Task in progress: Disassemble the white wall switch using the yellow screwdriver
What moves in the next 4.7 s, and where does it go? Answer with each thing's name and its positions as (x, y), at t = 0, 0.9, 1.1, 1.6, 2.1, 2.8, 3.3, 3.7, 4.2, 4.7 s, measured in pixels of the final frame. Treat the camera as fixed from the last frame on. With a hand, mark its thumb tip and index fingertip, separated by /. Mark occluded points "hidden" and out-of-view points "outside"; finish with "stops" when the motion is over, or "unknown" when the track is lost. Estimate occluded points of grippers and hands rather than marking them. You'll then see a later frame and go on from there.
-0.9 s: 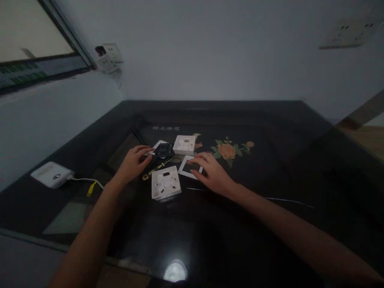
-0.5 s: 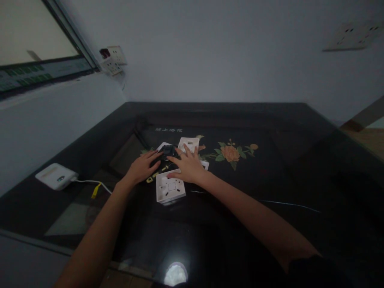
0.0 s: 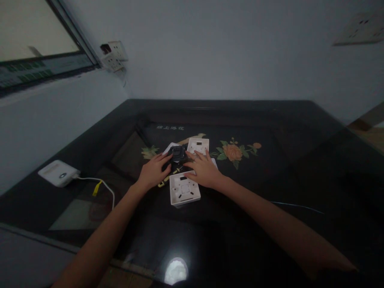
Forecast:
dark double switch module: (178, 154) (222, 166) (222, 166) (222, 165) (222, 165) (196, 181) (191, 167) (201, 177) (196, 172) (194, 168)
yellow and black screwdriver: (170, 175) (219, 195) (220, 193) stops
white square mounting box: (184, 189) (241, 217) stops
white square mounting box: (199, 147) (250, 163) stops
white switch with black back: (170, 149) (215, 160) (215, 159) (221, 164) stops
white switch cover frame: (212, 165) (262, 188) (259, 190) (262, 193) stops
white rocker button: hidden hidden hidden hidden hidden hidden (195, 161) (205, 170) (199, 165) (196, 162)
white rocker button: hidden hidden hidden hidden hidden hidden (191, 170) (201, 181) (195, 175) (193, 173)
left hand: (170, 164)/(172, 155) (215, 180)/(216, 168) (209, 180)/(214, 164) (205, 180)/(210, 174) (209, 181)/(214, 180) (201, 188)/(200, 167) (191, 157)/(198, 155) (200, 174)/(206, 159) (194, 167)/(199, 161) (195, 166)/(196, 159)
right hand: (184, 175)/(184, 166) (236, 196)/(230, 185) (242, 196)/(235, 185) (273, 193)/(266, 186) (268, 201)/(259, 193) (265, 203)/(257, 193) (260, 211)/(251, 195) (260, 211)/(250, 195) (259, 213)/(248, 196) (253, 230)/(240, 204)

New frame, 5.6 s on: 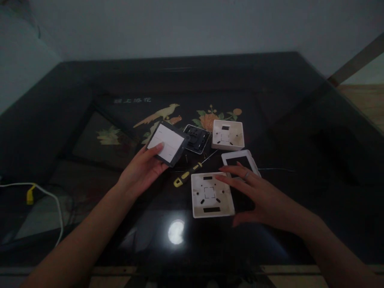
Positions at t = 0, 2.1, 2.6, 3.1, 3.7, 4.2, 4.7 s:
dark double switch module: (167, 144) (187, 169) (187, 170) (187, 171) (187, 168) (184, 165) (187, 168)
yellow and black screwdriver: (192, 170) hidden hidden hidden (251, 166) (263, 160) hidden
white rocker button: (170, 137) (192, 168) (192, 169) (191, 170) (188, 165) (186, 162) (191, 167)
white rocker button: (163, 150) (176, 169) (176, 170) (176, 171) (174, 166) (172, 165) (175, 168)
left hand: (163, 145)/(168, 134) (197, 184)/(188, 153) (196, 184)/(190, 154) (198, 186)/(188, 154) (196, 184)/(184, 150) (194, 178)/(182, 148) (196, 182)/(187, 151)

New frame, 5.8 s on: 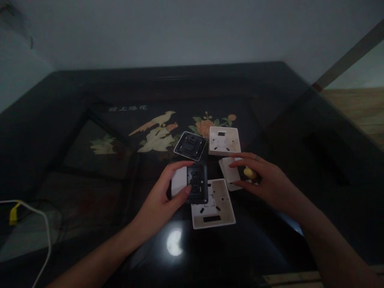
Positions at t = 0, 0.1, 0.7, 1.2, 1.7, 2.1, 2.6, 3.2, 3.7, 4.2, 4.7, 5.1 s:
dark double switch module: (190, 182) (190, 183) (184, 183) (189, 180) (185, 173) (194, 177) (235, 172) (241, 175) (241, 176) (240, 179) (249, 174) (249, 174)
yellow and black screwdriver: (250, 174) (246, 178) (231, 184) (206, 201) (175, 186) (210, 191) (184, 169) (158, 176) (170, 172) (179, 169) (153, 153) (148, 158)
white square mounting box: (213, 205) (213, 205) (202, 206) stops
white rocker button: (229, 170) (228, 172) (218, 178) (215, 174) stops
white rocker button: (179, 181) (180, 181) (174, 179) (182, 183) (174, 170) (183, 175) (229, 172) (236, 176) (235, 177) (235, 182) (244, 176) (244, 176)
left hand: (190, 184)/(191, 165) (191, 185)/(193, 166) (185, 180)/(189, 165) (200, 205)/(197, 175) (187, 185)/(188, 177) (182, 187)/(190, 183) (164, 177)/(170, 170) (145, 177)/(132, 164) unknown
right hand: (236, 180)/(229, 168) (234, 182)/(226, 171) (225, 186)/(217, 173) (219, 195)/(190, 180) (193, 211)/(171, 203) (219, 191)/(215, 162) (239, 167)/(241, 151) (236, 170)/(244, 155) (234, 174)/(246, 159) (233, 177)/(245, 163) (243, 170)/(251, 161) (242, 169)/(250, 158)

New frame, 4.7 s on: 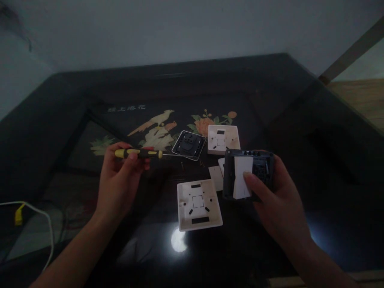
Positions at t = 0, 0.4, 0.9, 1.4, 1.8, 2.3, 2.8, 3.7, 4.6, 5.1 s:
dark double switch module: (248, 174) (248, 175) (246, 174) (230, 183) (231, 182) (238, 174) (211, 193) (198, 201) (195, 197) (198, 199)
yellow and black screwdriver: (150, 154) (146, 158) (154, 161) stops
white square mounting box: (199, 205) (199, 205) (199, 205) (199, 205) (199, 205) (199, 205) (199, 205) hidden (199, 226) (200, 227)
white rocker button: (242, 177) (243, 177) (240, 176) (222, 187) (194, 179) (173, 180) (171, 175) stops
left hand: (138, 151)/(130, 148) (139, 155)/(133, 151) (152, 165)/(149, 158) (219, 212)/(221, 173) (192, 192)/(193, 164) (172, 189)/(177, 170) (185, 213)/(178, 169) (189, 241)/(183, 177) (187, 236)/(173, 172) (192, 238)/(181, 172)
right hand: (241, 170)/(251, 160) (241, 169)/(250, 157) (238, 170)/(247, 157) (224, 179)/(230, 165) (236, 173)/(232, 161) (244, 166)/(246, 147) (224, 198)/(223, 159) (215, 231)/(213, 179) (214, 223)/(213, 170) (215, 222)/(207, 184)

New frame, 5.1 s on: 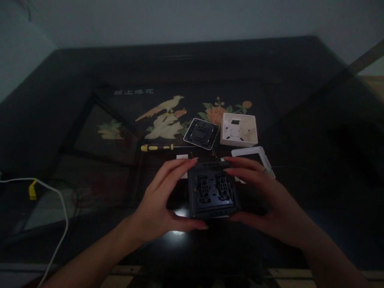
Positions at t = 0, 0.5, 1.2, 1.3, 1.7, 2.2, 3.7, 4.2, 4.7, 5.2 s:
dark double switch module: (214, 188) (213, 193) (212, 194) (212, 193) (211, 193) (212, 193) (212, 193) (212, 194) (212, 194) (210, 206)
white square mounting box: (214, 216) (214, 215) (213, 216) (213, 216) (212, 215) (213, 216) (213, 216) (213, 217) (214, 215) (213, 227)
left hand: (206, 226)/(197, 159) (197, 215)/(200, 170) (194, 212)/(203, 173) (195, 212)/(203, 173) (196, 212)/(204, 175) (199, 214)/(206, 179) (195, 216)/(205, 173) (195, 214)/(206, 173) (198, 216)/(207, 172) (192, 232)/(212, 184)
right hand: (229, 212)/(225, 173) (228, 213)/(216, 182) (232, 212)/(217, 179) (232, 211)/(217, 179) (233, 211)/(218, 180) (234, 211)/(217, 181) (235, 211)/(219, 178) (234, 209)/(218, 179) (238, 199)/(228, 169) (211, 154)/(204, 150)

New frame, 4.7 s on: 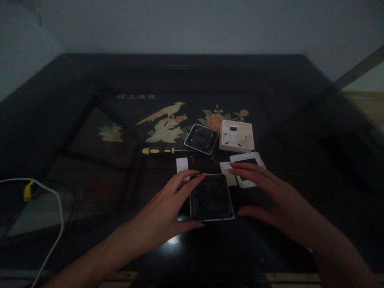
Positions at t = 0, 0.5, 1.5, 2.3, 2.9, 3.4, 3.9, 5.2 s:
dark double switch module: (211, 197) (209, 209) (211, 205) (210, 191) stops
white square mounting box: (212, 219) (210, 233) (212, 229) (212, 212) stops
small metal screw: (212, 158) (207, 156) (219, 136) (230, 184) (231, 183) (226, 184) (224, 186) (224, 186)
left hand: (197, 220)/(207, 176) (191, 236)/(212, 187) (194, 235)/(211, 184) (197, 214)/(205, 171) (198, 211)/(203, 172) stops
right hand: (237, 202)/(227, 173) (211, 158)/(204, 154) (220, 132)/(220, 136) (236, 181)/(236, 179) (234, 183)/(233, 182) (230, 186)/(228, 187) (229, 187)/(224, 189) (227, 186)/(224, 187)

